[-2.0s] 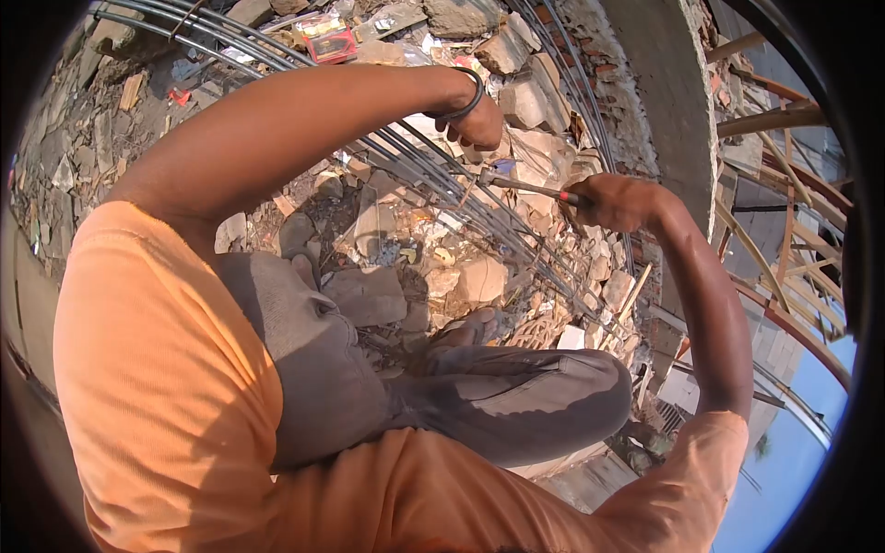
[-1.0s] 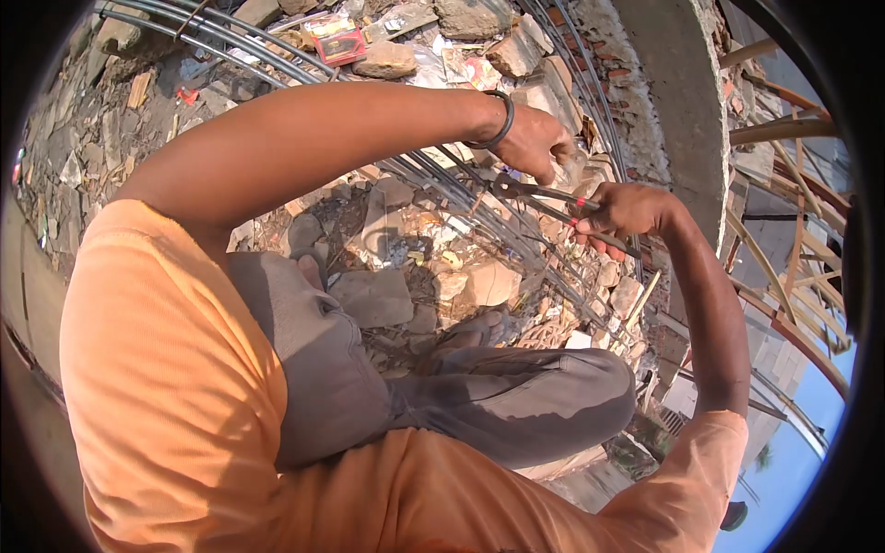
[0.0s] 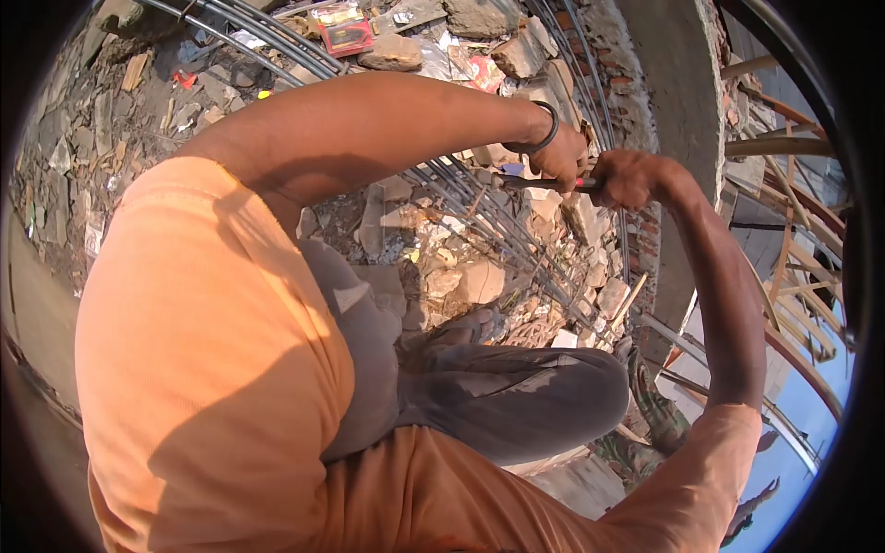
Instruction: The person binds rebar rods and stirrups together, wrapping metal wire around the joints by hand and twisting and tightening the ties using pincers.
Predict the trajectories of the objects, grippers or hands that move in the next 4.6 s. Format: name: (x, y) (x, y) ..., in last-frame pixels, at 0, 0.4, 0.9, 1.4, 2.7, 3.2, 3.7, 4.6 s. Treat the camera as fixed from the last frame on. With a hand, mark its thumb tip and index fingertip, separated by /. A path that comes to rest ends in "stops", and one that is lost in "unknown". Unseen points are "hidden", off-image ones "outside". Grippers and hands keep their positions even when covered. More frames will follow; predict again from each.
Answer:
pincers with black and red handles: (564, 184) (565, 177) (574, 183) (570, 189) (592, 171) (585, 197) (578, 159) (579, 184)
left hand: (563, 199)/(565, 185) (564, 207)/(571, 182) (565, 213)/(576, 180) (560, 216)/(568, 187) (589, 199)/(584, 187) (572, 218)/(560, 190) (585, 186)/(567, 169) (578, 213)/(568, 187)
right hand: (607, 199)/(613, 202) (616, 190)/(602, 185) (614, 191)/(597, 186) (603, 207)/(585, 195) (607, 178)/(611, 146) (602, 224)/(602, 214) (601, 142)/(593, 104) (598, 197)/(600, 187)

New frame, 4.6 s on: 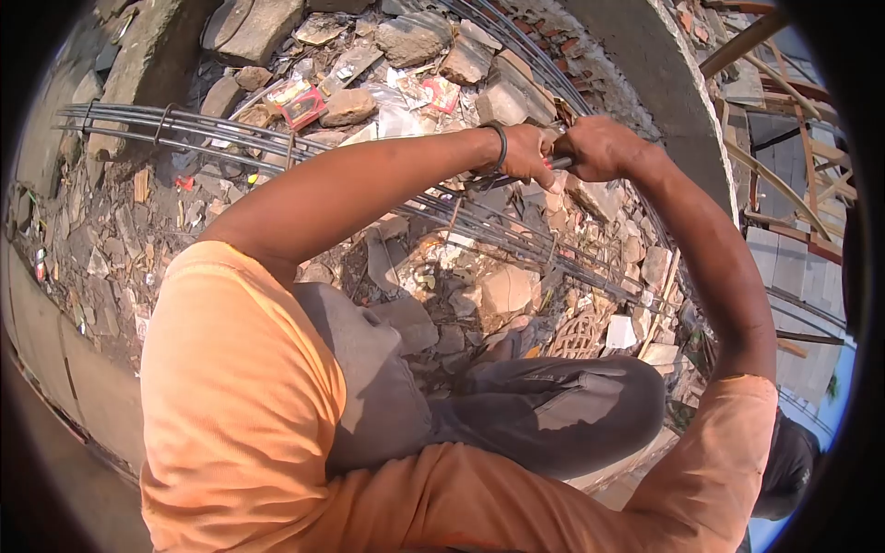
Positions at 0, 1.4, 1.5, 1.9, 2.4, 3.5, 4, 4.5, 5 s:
pincers with black and red handles: (549, 162) (541, 175) (544, 187) (563, 225) (538, 290) (520, 306) (510, 289) stops
short piece of thin tie wire: hidden hidden hidden hidden hidden (484, 137) (603, 205) (603, 197) (619, 192)
left hand: (555, 191)/(540, 169) (547, 212)/(540, 189) (538, 210)/(538, 185) (548, 196)/(546, 181) (542, 132)/(545, 123) (472, 130)/(464, 128) (606, 195)/(605, 191) (589, 224)/(583, 217) (614, 191)/(606, 181)
right hand: (573, 168)/(572, 157) (573, 184)/(575, 165) (565, 212)/(582, 216) (578, 247)/(582, 258) (560, 324)/(546, 300) (538, 323)/(528, 311) (615, 218)/(604, 207) (614, 216)/(602, 215) (626, 195)/(613, 195)

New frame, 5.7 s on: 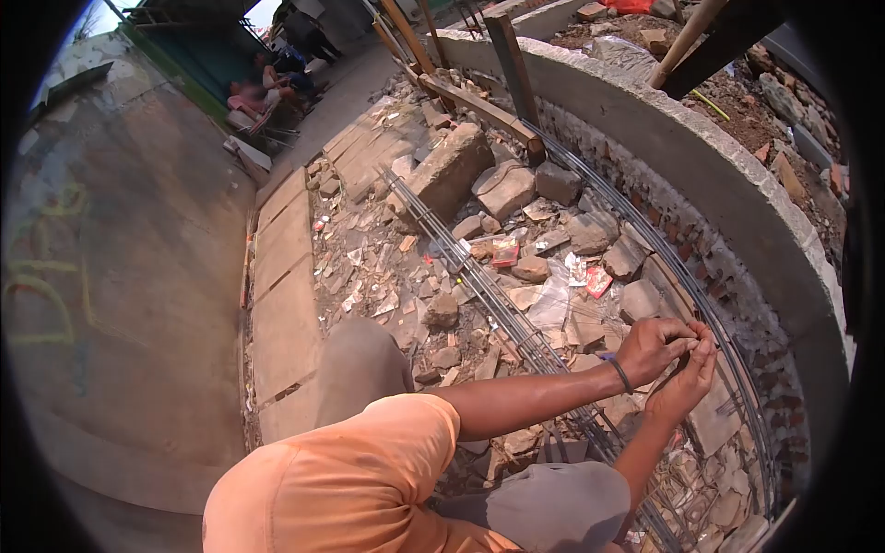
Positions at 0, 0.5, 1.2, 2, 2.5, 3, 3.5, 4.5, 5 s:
short piece of thin tie wire: (691, 341) (644, 359) (500, 242) (501, 178) (497, 172) (498, 197) (471, 254) (477, 250) (494, 252)
left hand: (691, 346)/(692, 336) (620, 358)/(614, 353) (492, 217)/(500, 236) (473, 163)/(481, 170) (489, 166)/(502, 171) (473, 209)/(484, 208) (458, 248)/(466, 248) (459, 251)/(468, 253) (460, 251)/(469, 255)
right hand: (710, 339)/(697, 327) (727, 365)/(714, 361) (501, 243)/(512, 251) (523, 182)/(527, 195) (503, 110)/(503, 122) (516, 174)/(527, 179) (486, 264)/(483, 260) (483, 249)/(490, 257) (531, 230)/(526, 250)

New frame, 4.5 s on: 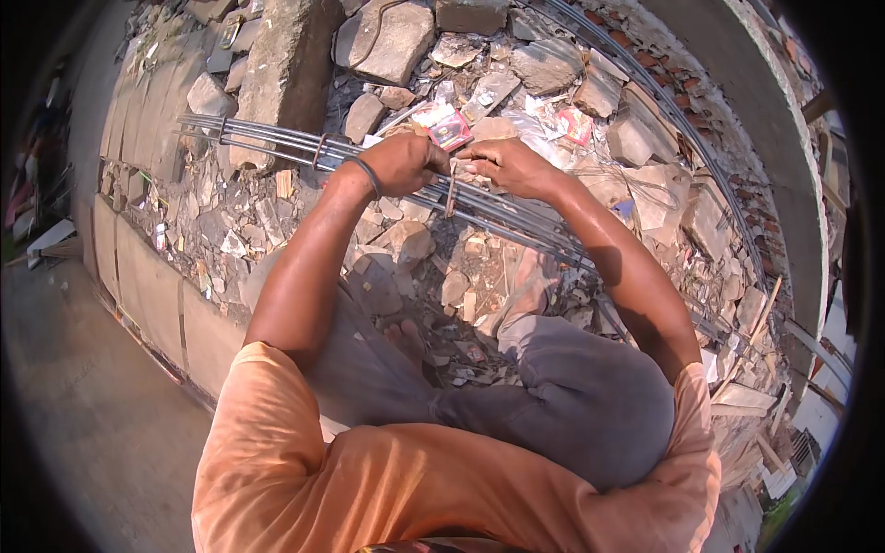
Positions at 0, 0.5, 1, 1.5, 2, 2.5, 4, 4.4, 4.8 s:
short piece of thin tie wire: (454, 165) (476, 155) (467, 161) (463, 172) (450, 172) (452, 158) (450, 161) (435, 177) (440, 159)
left hand: (430, 182)/(441, 175) (435, 182)/(446, 178) (434, 193)/(442, 178) (452, 197)/(452, 178) (451, 200)/(448, 193) (454, 186)/(448, 179) (449, 153)/(435, 161) (420, 173)/(425, 165) (420, 161)/(422, 150)
right hand: (469, 163)/(472, 163) (511, 101)/(504, 127) (487, 114)/(486, 138) (448, 148)/(447, 161) (433, 146)/(449, 172) (450, 142)/(457, 166) (465, 167)/(455, 163) (444, 186)/(449, 176) (446, 172)/(454, 168)

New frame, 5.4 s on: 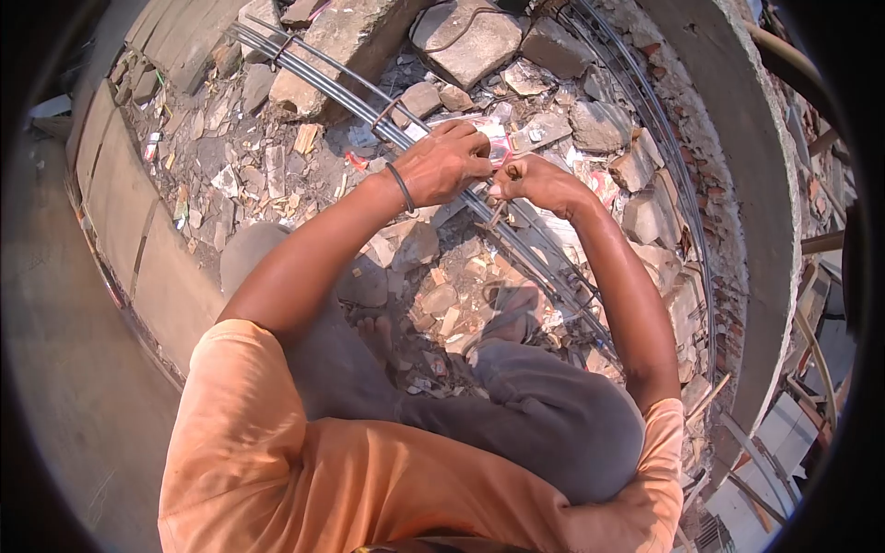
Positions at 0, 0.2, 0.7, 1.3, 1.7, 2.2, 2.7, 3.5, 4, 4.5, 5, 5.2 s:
pincers with black and red handles: hidden hidden hidden hidden hidden hidden hidden (606, 390) (575, 366) (622, 407) (563, 195) (560, 195)
short piece of thin tie wire: (494, 178) (494, 188) (500, 193) (510, 189) (513, 191) (517, 186) (505, 190) (512, 201) (506, 202) (503, 194) (510, 189) hidden
left hand: (473, 178)/(484, 173) (482, 199)/(493, 190) (491, 207)/(495, 198) (493, 211)/(497, 204) (492, 208)/(501, 201) (504, 195)/(503, 185) (507, 211)/(509, 192) (500, 195)/(498, 189) (508, 200)/(510, 194) (492, 198)/(504, 191) (482, 187)/(503, 186) (484, 183)/(501, 181)
right hand: (494, 194)/(506, 194) (492, 192)/(498, 194) (508, 184)/(501, 190) (524, 186)/(524, 202) (524, 186)/(521, 200) (529, 199)/(536, 203) (509, 190)/(512, 178) (540, 232)/(529, 235) (576, 390)/(594, 369) (585, 424)/(588, 413) (618, 206)/(590, 185) (616, 198)/(588, 184)

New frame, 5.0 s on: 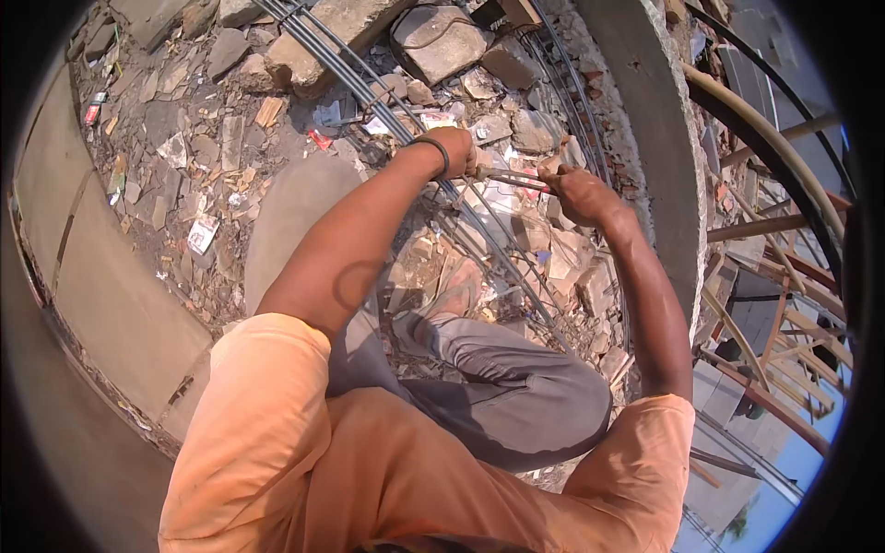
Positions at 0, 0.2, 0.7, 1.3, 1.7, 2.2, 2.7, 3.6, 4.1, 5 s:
pincers with black and red handles: (526, 180) (524, 180) (545, 154) (550, 151) (554, 160) (554, 159) (542, 200) (541, 156) (539, 158) (546, 161)
left hand: (451, 170)/(468, 171) (454, 167)/(466, 167) (538, 180)/(525, 167) (537, 181)/(528, 170) (545, 174)/(533, 175) (545, 181)/(536, 178) (457, 185)/(458, 177) (524, 167)/(521, 157) (528, 163)/(526, 157) (529, 179)/(529, 153)
right hand: (567, 191)/(543, 175) (565, 185)/(542, 174) (600, 129)/(644, 96) (579, 110)/(569, 103) (606, 128)/(582, 114) (614, 128)/(591, 107) (611, 209)/(595, 200) (590, 124)/(571, 109) (598, 134)/(579, 113) (591, 130)/(578, 125)

